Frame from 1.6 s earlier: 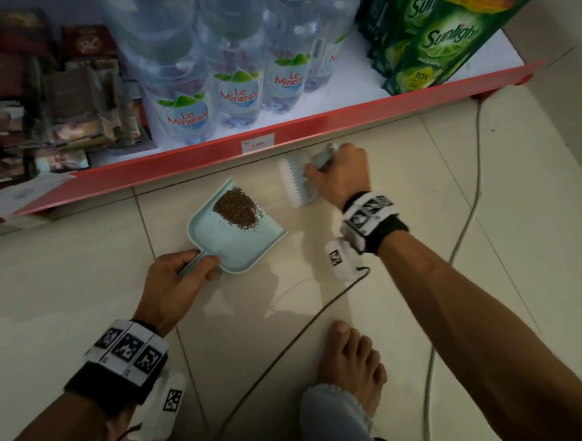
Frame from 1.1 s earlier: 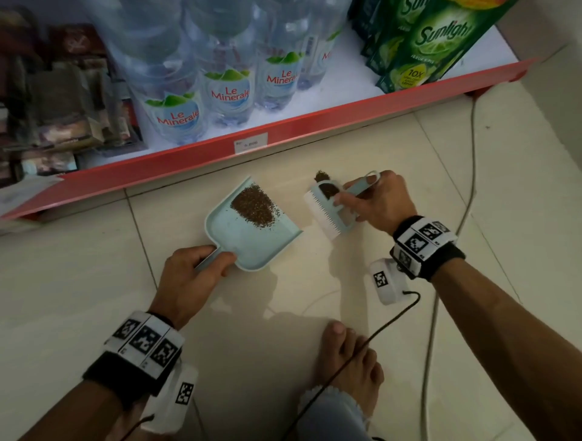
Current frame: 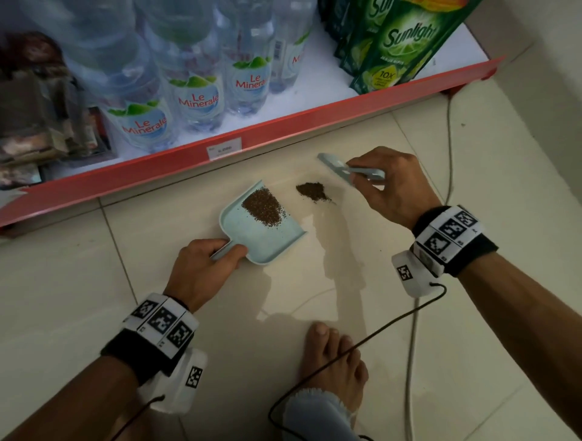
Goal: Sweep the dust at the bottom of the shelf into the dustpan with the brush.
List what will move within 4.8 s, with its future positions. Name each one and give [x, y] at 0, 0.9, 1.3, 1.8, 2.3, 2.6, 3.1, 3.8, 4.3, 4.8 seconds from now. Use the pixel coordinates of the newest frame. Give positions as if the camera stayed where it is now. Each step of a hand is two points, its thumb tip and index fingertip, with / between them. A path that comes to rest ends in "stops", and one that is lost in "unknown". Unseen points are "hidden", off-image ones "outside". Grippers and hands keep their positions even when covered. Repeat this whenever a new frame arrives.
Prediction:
light blue dustpan: [259, 225] [274, 224] [275, 225] [278, 224] [277, 223] [281, 221] [288, 220] [289, 223] [284, 231] [265, 243]
small light blue hand brush: [342, 170] [333, 193] [349, 168] [355, 171] [345, 160] [327, 181] [322, 183] [311, 205] [305, 157] [314, 201]
left hand: [243, 244]/[238, 262] [257, 241]/[246, 259] [259, 241]/[246, 258] [262, 240]/[250, 256] [261, 239]/[248, 256] [266, 234]/[255, 252] [276, 234]/[266, 248] [278, 241]/[274, 259] [273, 247]/[266, 274] [255, 260]/[248, 287]
right hand: [355, 171]/[347, 165] [346, 188]/[342, 189] [366, 160]/[362, 161] [368, 163]/[367, 155] [357, 157]/[356, 156] [339, 178]/[339, 182] [334, 171]/[334, 173] [320, 201]/[318, 203] [320, 163]/[315, 155] [346, 197]/[332, 187]

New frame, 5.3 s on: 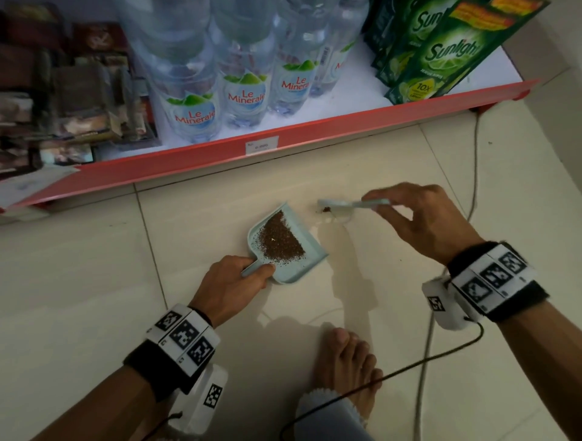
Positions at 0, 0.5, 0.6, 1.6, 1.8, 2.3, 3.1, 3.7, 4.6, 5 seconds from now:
light blue dustpan: [285, 245] [264, 254] [264, 252] [280, 245] [282, 244] [277, 245] [274, 243] [289, 242] [322, 231] [319, 233]
small light blue hand brush: [342, 206] [320, 206] [339, 214] [381, 177] [396, 173] [344, 180] [358, 193] [364, 179] [367, 196] [360, 197]
left hand: [270, 262]/[262, 287] [251, 273]/[244, 297] [251, 272]/[243, 296] [266, 264]/[257, 287] [266, 263]/[259, 286] [262, 264]/[255, 288] [259, 264]/[252, 285] [275, 259]/[268, 280] [313, 245]/[301, 263] [310, 248]/[297, 266]
right hand: [375, 204]/[363, 196] [358, 212]/[342, 204] [378, 219]/[361, 210] [419, 162]/[415, 162] [421, 166]/[415, 163] [365, 182]/[360, 175] [397, 194]/[385, 184] [402, 183]/[396, 174] [381, 190]/[381, 197] [378, 188]/[377, 197]

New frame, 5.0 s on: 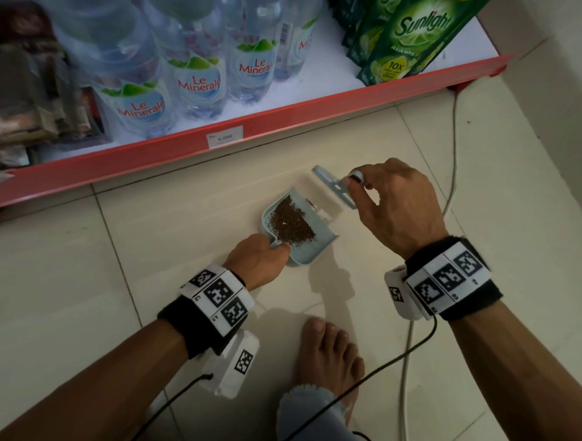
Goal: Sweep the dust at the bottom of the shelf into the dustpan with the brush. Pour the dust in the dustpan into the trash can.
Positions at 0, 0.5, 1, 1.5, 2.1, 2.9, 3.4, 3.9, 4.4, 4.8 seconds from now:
light blue dustpan: [296, 226] [292, 229] [287, 231] [281, 233] [275, 237] [267, 240] [266, 239] [243, 234] [32, 295] outside
small light blue hand brush: [334, 187] [330, 194] [315, 205] [302, 214] [314, 186] [285, 223] [285, 217] [258, 211] outside outside
left hand: [287, 242]/[275, 262] [282, 244]/[268, 263] [276, 245]/[265, 269] [270, 249]/[258, 270] [263, 252]/[246, 269] [255, 256]/[241, 275] [252, 257]/[239, 273] [229, 250]/[214, 281] [25, 329]/outside outside
right hand: [351, 177]/[352, 186] [343, 184]/[346, 192] [329, 189]/[328, 197] [317, 195]/[317, 204] [331, 177]/[335, 182] [297, 209]/[299, 214] [299, 213]/[299, 215] [275, 195]/[274, 197] outside outside

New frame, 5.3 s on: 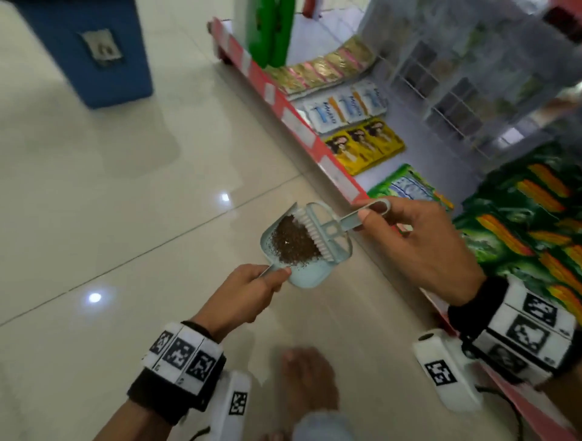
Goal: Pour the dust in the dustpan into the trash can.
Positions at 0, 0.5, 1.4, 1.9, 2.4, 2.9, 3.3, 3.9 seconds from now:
light blue dustpan: [302, 246] [134, 166] outside outside outside outside outside outside
small light blue hand brush: [328, 231] [146, 134] outside outside outside outside outside outside
left hand: [287, 269]/[269, 291] [124, 185]/[135, 211] outside outside outside outside outside outside
right hand: [364, 210]/[354, 211] [162, 99]/[162, 113] outside outside outside outside outside outside

